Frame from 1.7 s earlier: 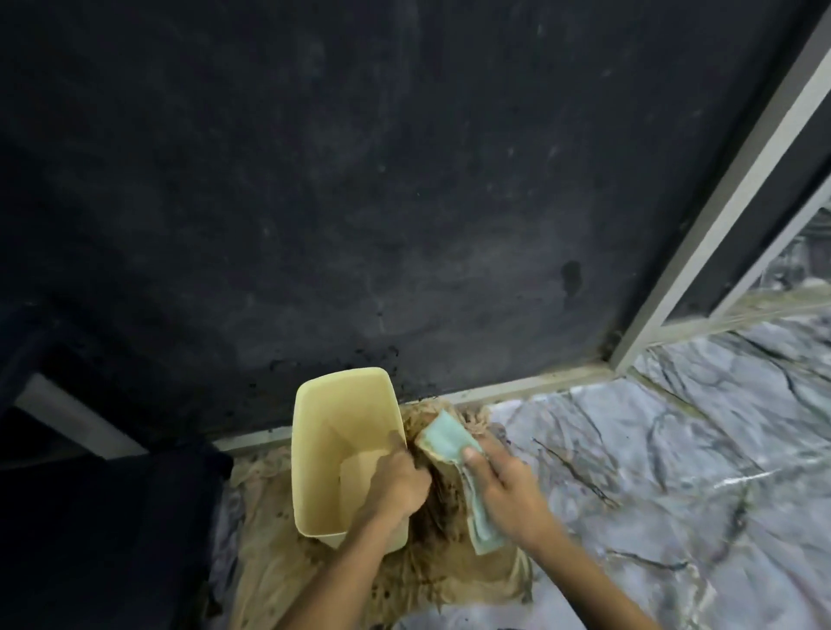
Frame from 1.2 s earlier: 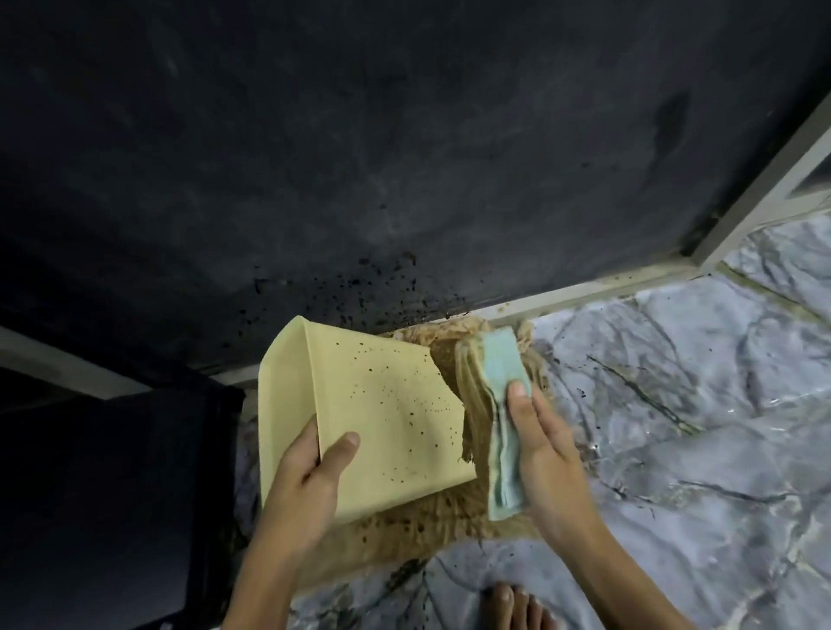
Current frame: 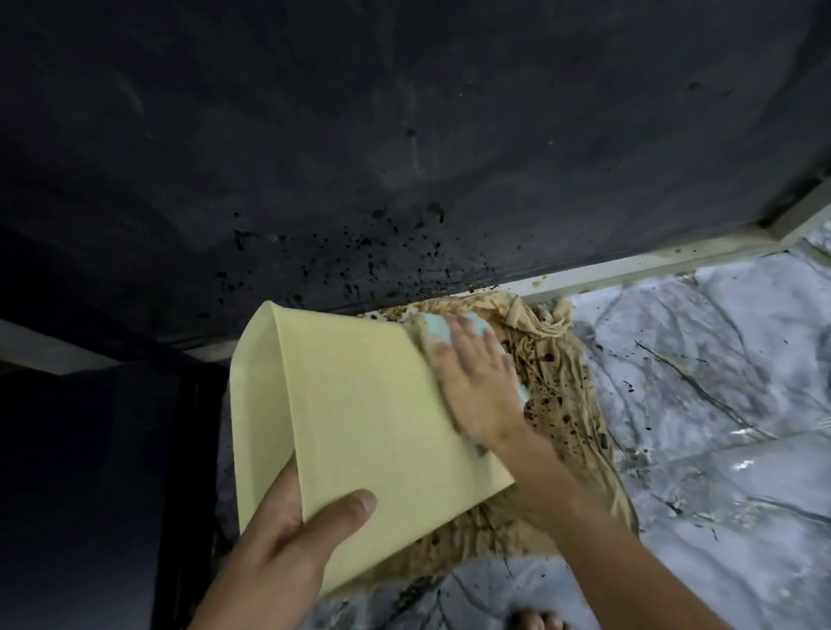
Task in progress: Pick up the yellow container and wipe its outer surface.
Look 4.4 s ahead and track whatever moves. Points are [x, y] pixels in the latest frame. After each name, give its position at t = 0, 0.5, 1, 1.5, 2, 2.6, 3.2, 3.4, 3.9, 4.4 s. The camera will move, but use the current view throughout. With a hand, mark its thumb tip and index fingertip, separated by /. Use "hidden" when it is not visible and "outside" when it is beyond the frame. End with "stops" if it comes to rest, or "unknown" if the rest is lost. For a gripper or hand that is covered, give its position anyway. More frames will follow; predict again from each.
light blue cleaning cloth: [448, 348] [452, 340] [492, 395] [490, 385] [498, 390] [550, 402] [488, 338] [433, 352] [442, 340] [531, 339]
yellow plastic container: [357, 435] [372, 429] [370, 438] [371, 435] [398, 439] [389, 416] [383, 425] [390, 430] [383, 435] [411, 428]
left hand: [371, 515]/[371, 438] [399, 530]/[382, 449] [361, 530]/[374, 472] [391, 513]/[387, 438] [395, 398]/[388, 391] [371, 424]/[370, 389] [390, 471]/[359, 415] [370, 467]/[358, 395] [375, 466]/[362, 402] [334, 362]/[354, 381]
right hand: [435, 337]/[448, 308] [453, 331]/[460, 309] [475, 411]/[488, 368] [472, 391]/[476, 355] [504, 390]/[503, 352] [566, 382]/[527, 365] [499, 333]/[498, 292] [383, 355]/[376, 303] [396, 353]/[392, 296] [539, 327]/[521, 305]

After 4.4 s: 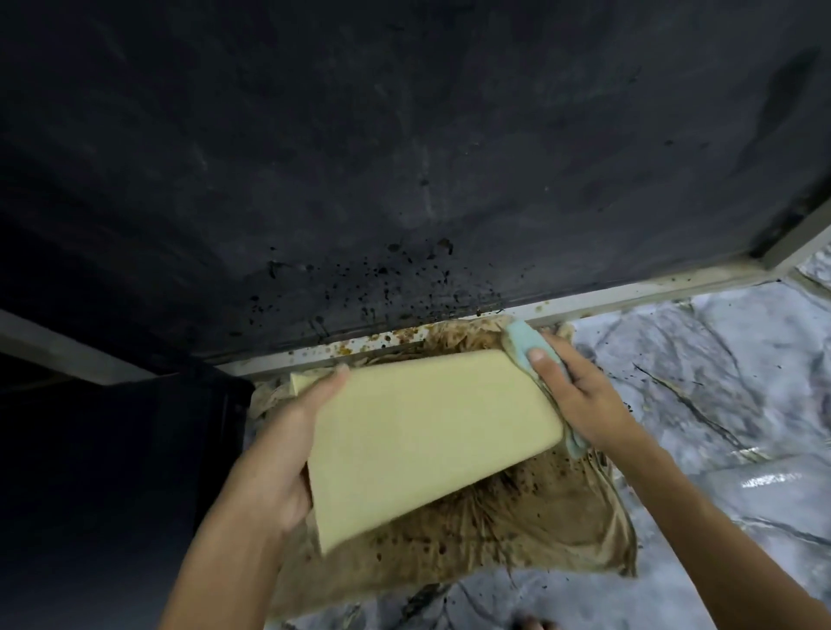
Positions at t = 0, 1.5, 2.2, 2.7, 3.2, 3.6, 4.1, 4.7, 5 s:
light blue cleaning cloth: [530, 361] [441, 445] [430, 375] [514, 367] [531, 379] [597, 362] [486, 351] [495, 347] [361, 368]
yellow plastic container: [422, 435] [406, 431] [419, 443] [426, 443] [423, 468] [419, 408] [393, 420] [394, 416] [428, 417]
left hand: [356, 379]/[373, 395] [377, 467]/[370, 410] [399, 463]/[380, 391] [400, 392]/[396, 380] [376, 374]/[373, 394] [398, 428]/[389, 398] [382, 435]/[376, 400] [381, 443]/[375, 405] [398, 448]/[392, 399]
right hand: [536, 351]/[521, 330] [424, 491]/[424, 425] [392, 389]/[391, 343] [516, 353]/[520, 340] [541, 368]/[529, 367] [622, 330]/[579, 361] [481, 335]/[485, 308] [500, 337]/[507, 311] [346, 380]/[329, 332]

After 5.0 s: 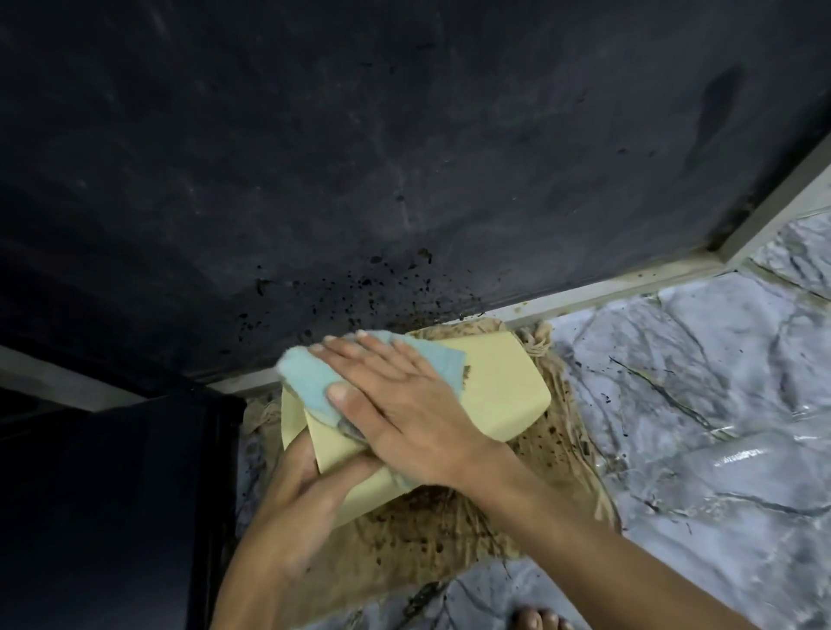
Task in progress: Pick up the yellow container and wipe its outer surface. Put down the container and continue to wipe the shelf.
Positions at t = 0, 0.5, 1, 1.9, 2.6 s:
light blue cleaning cloth: [351, 374] [520, 351] [526, 284] [541, 253] hidden
yellow plastic container: [415, 416] [409, 405] [386, 378] [180, 581] [180, 581]
left hand: [390, 446]/[382, 402] [379, 439]/[362, 401] [383, 444]/[430, 430] outside unknown
right hand: [337, 386]/[319, 342] [528, 339]/[523, 353] [545, 297]/[532, 270] [592, 301]/[557, 228] unknown

